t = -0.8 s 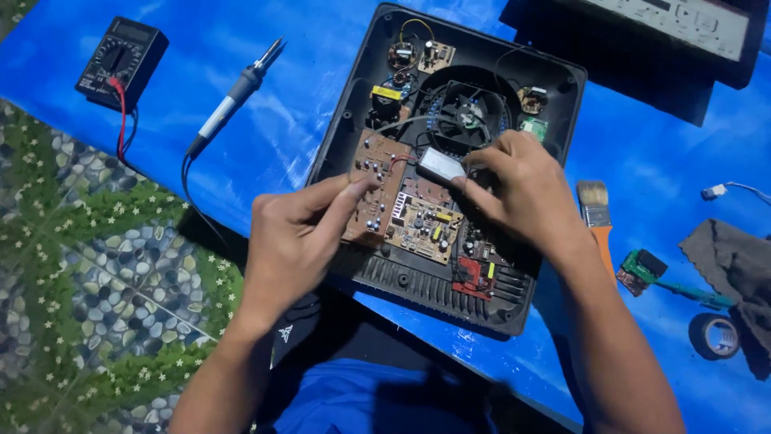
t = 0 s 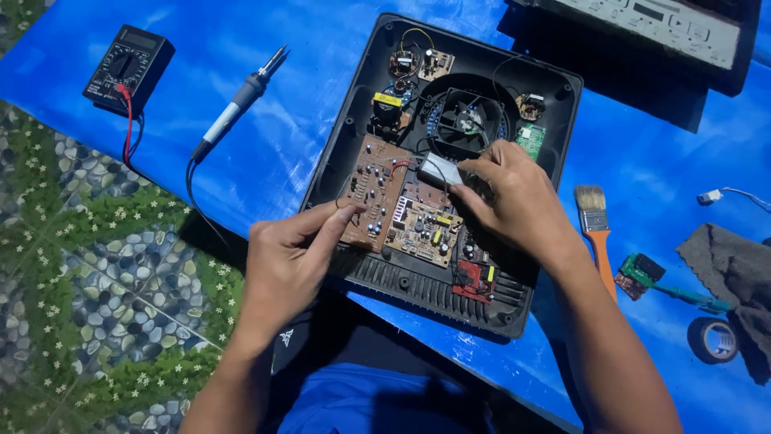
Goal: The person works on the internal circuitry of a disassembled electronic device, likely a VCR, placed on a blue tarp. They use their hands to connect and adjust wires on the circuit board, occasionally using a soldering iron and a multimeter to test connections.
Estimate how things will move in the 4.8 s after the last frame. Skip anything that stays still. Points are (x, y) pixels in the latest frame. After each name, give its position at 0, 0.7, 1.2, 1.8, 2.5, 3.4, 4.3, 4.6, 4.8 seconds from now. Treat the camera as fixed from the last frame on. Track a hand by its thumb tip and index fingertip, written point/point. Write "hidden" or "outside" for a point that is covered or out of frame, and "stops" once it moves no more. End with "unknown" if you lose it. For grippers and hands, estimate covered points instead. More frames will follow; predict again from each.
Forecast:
thin grey wire: (429, 162) (464, 154) (473, 150) (478, 157) (476, 167) (472, 176) (482, 161) (477, 157) (475, 155)
left hand: (345, 215)/(359, 203) (411, 192)/(421, 181) (421, 189)/(428, 178) (424, 193)/(431, 181) (416, 194)/(415, 184) (423, 204)/(425, 194) (428, 191)/(428, 188) (425, 187)/(423, 184) (429, 188)/(427, 181)
right hand: (464, 189)/(463, 170) (506, 194)/(501, 179) (534, 181)/(529, 159) (537, 178)/(537, 166) (540, 174)/(538, 156) (523, 219)/(509, 193) (551, 160)/(546, 149) (535, 166)/(531, 151) (534, 165)/(530, 148)

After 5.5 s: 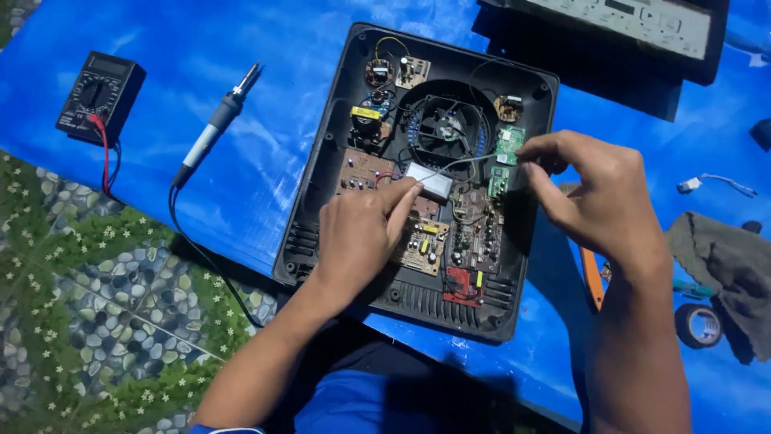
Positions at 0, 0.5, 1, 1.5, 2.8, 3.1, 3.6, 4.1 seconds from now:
thin grey wire: (464, 159) (460, 155) (458, 153) (453, 161) (443, 180) (441, 180) (440, 182) (436, 160)
left hand: (411, 191)/(407, 183) (410, 188)/(407, 178) (410, 184)/(410, 176) (409, 191)/(411, 185) (402, 221)/(402, 216) (401, 220)/(399, 214) (401, 218)/(399, 214) (404, 221)/(410, 221)
right hand: (535, 166)/(526, 148) (527, 164)/(520, 145) (523, 164)/(518, 147) (518, 175)/(511, 156) (506, 188)/(494, 168) (506, 185)/(494, 168) (506, 188)/(494, 169) (503, 173)/(495, 149)

